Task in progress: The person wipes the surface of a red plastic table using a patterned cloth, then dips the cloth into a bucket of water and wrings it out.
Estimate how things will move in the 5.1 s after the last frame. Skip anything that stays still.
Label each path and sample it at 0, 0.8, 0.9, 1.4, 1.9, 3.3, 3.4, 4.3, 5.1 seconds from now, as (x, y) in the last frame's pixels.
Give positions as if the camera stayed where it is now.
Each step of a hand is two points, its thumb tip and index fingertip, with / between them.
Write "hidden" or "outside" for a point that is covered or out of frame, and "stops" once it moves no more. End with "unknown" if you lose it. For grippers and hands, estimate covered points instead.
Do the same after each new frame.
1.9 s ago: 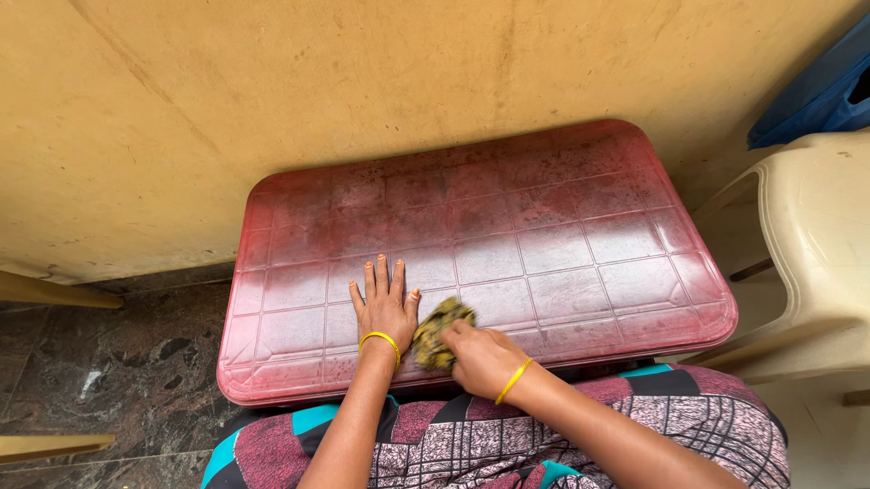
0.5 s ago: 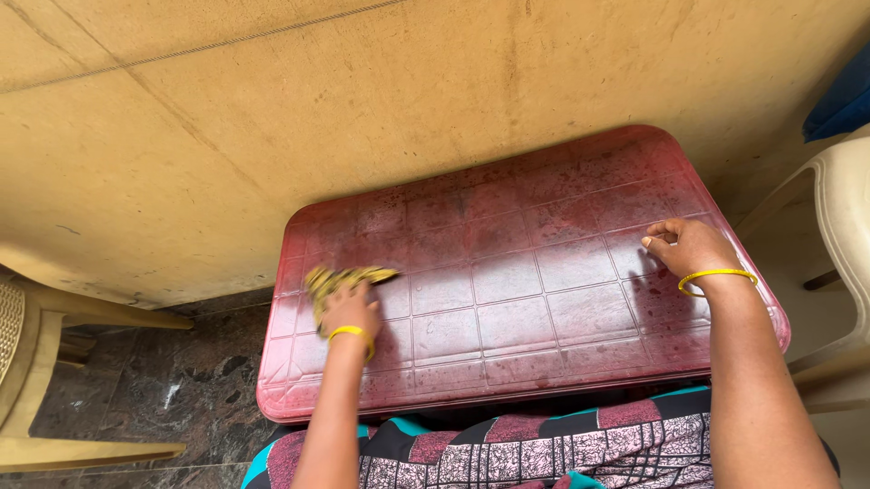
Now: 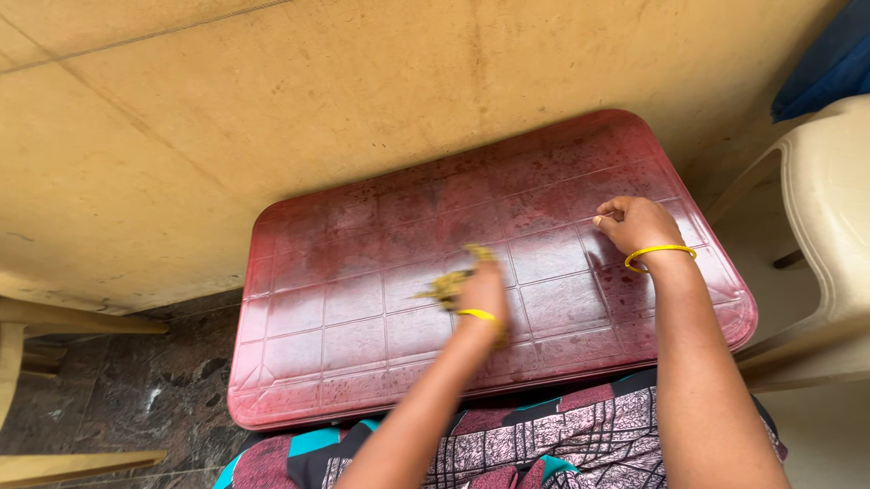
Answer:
yellow and black patterned cloth: (459, 283) (477, 277) (464, 277) (646, 238) (442, 309) (602, 182) (622, 181) (539, 226) (453, 316)
left hand: (485, 259)/(496, 276) (402, 285)/(383, 256) (403, 294)/(386, 265) stops
right hand: (598, 223)/(604, 214) (486, 266)/(480, 250) (473, 301)/(464, 287) (638, 258)/(663, 219) (466, 310)/(448, 300) (631, 179)/(644, 165) (648, 175)/(659, 159) (558, 231)/(566, 239) (467, 312)/(445, 298)

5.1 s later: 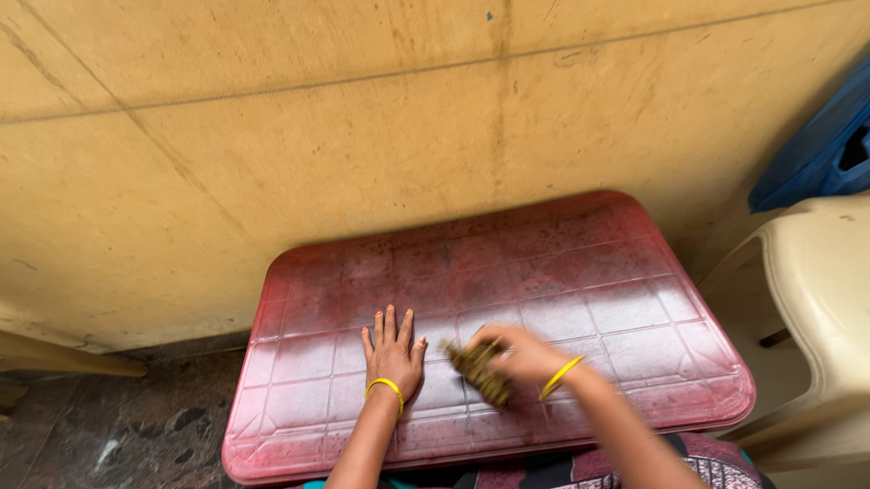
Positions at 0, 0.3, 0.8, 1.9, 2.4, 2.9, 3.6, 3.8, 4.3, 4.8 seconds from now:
yellow and black patterned cloth: (478, 369) (552, 315) (611, 249) (374, 280) (615, 286) (454, 301) (371, 331) (343, 360) (677, 308) (422, 389)
left hand: (422, 341)/(407, 311) (467, 331)/(463, 295) (631, 287)/(642, 265) (430, 276)/(397, 262) (633, 349)/(639, 313) (407, 367)/(407, 326) (352, 321)/(339, 300) (338, 322)/(329, 306) (357, 335)/(351, 322) (353, 336)/(351, 325)
right hand: (492, 366)/(469, 350) (639, 271)/(648, 256) (645, 262)/(649, 250) (637, 268)/(639, 259) (644, 261)/(644, 253) (568, 271)/(562, 262) (366, 363)/(356, 343) (356, 383)/(347, 371) (691, 348)/(687, 315) (448, 440)/(433, 414)

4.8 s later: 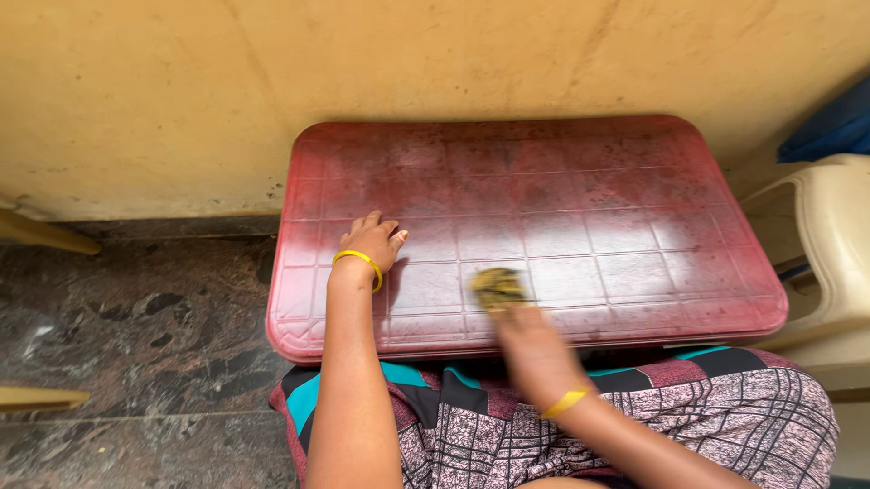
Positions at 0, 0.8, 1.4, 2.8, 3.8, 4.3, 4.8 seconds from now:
yellow and black patterned cloth: (499, 291) (509, 235) hidden (391, 346) (343, 144) (413, 287) (400, 230)
left hand: (403, 234)/(395, 224) (385, 228)/(376, 219) (378, 220)/(365, 206) (362, 215)/(343, 203) (354, 218)/(329, 202) (341, 229)/(324, 210) (335, 226)/(317, 209)
right hand: (519, 343)/(503, 318) (531, 241)/(523, 220) (388, 247)/(375, 242) (424, 350)/(398, 354) (365, 168)/(355, 146) (455, 274)/(447, 278) (389, 207)/(400, 197)

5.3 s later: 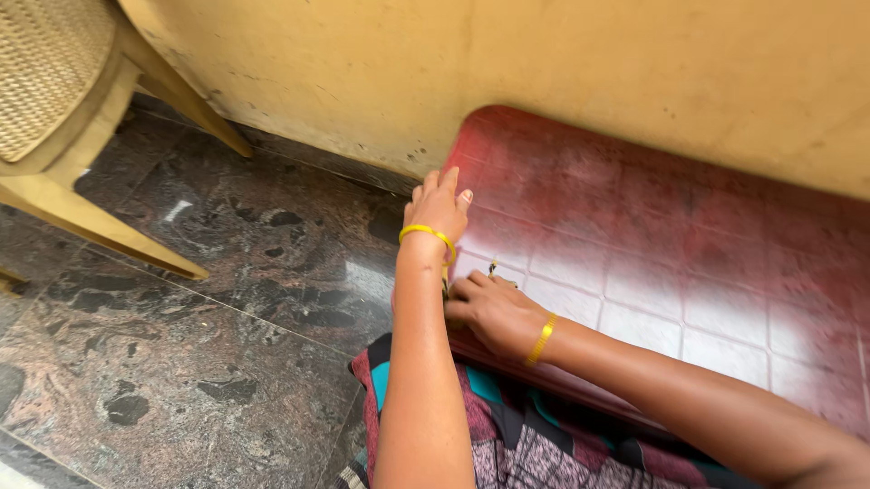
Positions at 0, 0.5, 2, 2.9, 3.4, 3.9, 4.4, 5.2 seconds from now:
yellow and black patterned cloth: (450, 283) (708, 410) (576, 218) (478, 258) (791, 397) (739, 348) (701, 302) (730, 337)
left hand: (468, 194)/(453, 168) (503, 206)/(493, 179) (582, 266)/(587, 231) (499, 284)/(481, 261) (846, 430)/(831, 412) (622, 284)/(633, 261) (593, 313)/(611, 271) (598, 311)/(615, 270)
right hand: (468, 327)/(446, 317) (754, 423)/(730, 419) outside outside outside outside (711, 344)/(702, 334) (733, 359)/(730, 337)

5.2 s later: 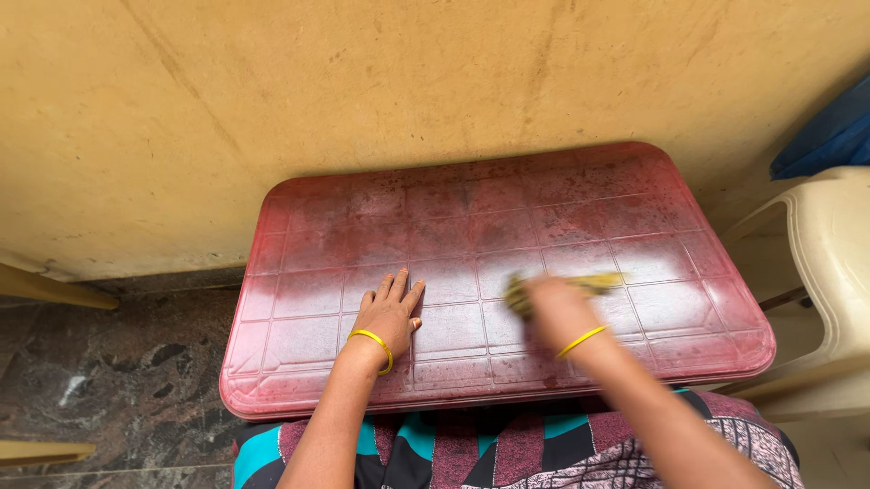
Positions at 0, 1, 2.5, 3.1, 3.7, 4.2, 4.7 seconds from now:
yellow and black patterned cloth: (541, 295) (536, 247) (533, 299) (723, 320) (490, 358) (611, 265) (478, 272)
right hand: (543, 313)/(536, 296) (506, 282)/(493, 275) (537, 294)/(530, 272) (706, 331)/(732, 294) (507, 359)/(486, 330) (626, 264)/(636, 254) (505, 295)/(495, 280)

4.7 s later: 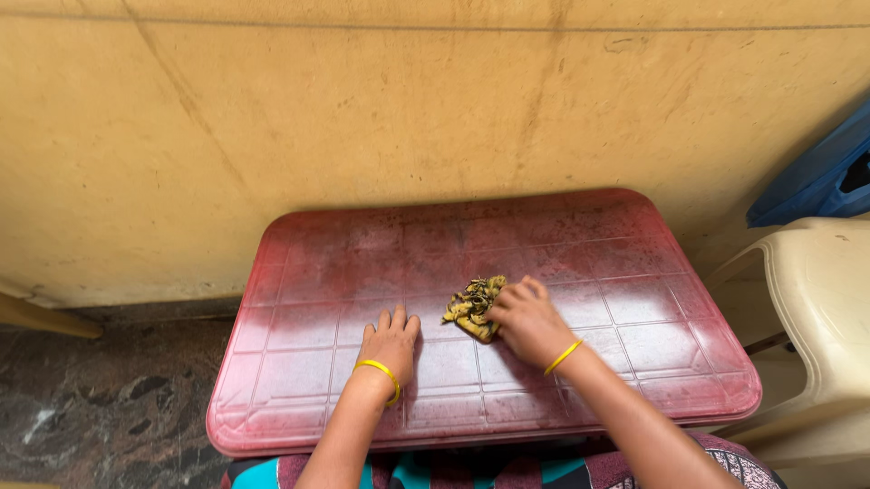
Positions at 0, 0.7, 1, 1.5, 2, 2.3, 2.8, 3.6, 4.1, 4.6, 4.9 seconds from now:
yellow and black patterned cloth: (478, 307) (582, 266) (547, 277) (653, 286) (606, 205) (473, 222) (554, 213) (644, 348) (492, 211) (610, 384) (518, 255)
left hand: (402, 351)/(411, 327) (426, 345)/(432, 314) (546, 348)/(557, 309) (682, 339)/(693, 315) (633, 233)/(630, 216) (500, 228)/(493, 211) (596, 235)/(590, 211) (637, 371)/(648, 362) (515, 229)/(507, 208) (601, 415)/(603, 405) (504, 230)/(501, 216)
right hand: (504, 330)/(494, 315) (566, 304)/(562, 291) (626, 262)/(628, 250) (712, 265)/(715, 255) (702, 269)/(703, 262) (695, 274)/(696, 268) (690, 270)/(692, 263) (676, 276)/(676, 268) (667, 279)/(665, 269) (660, 287)/(658, 274) (658, 290)/(657, 277)

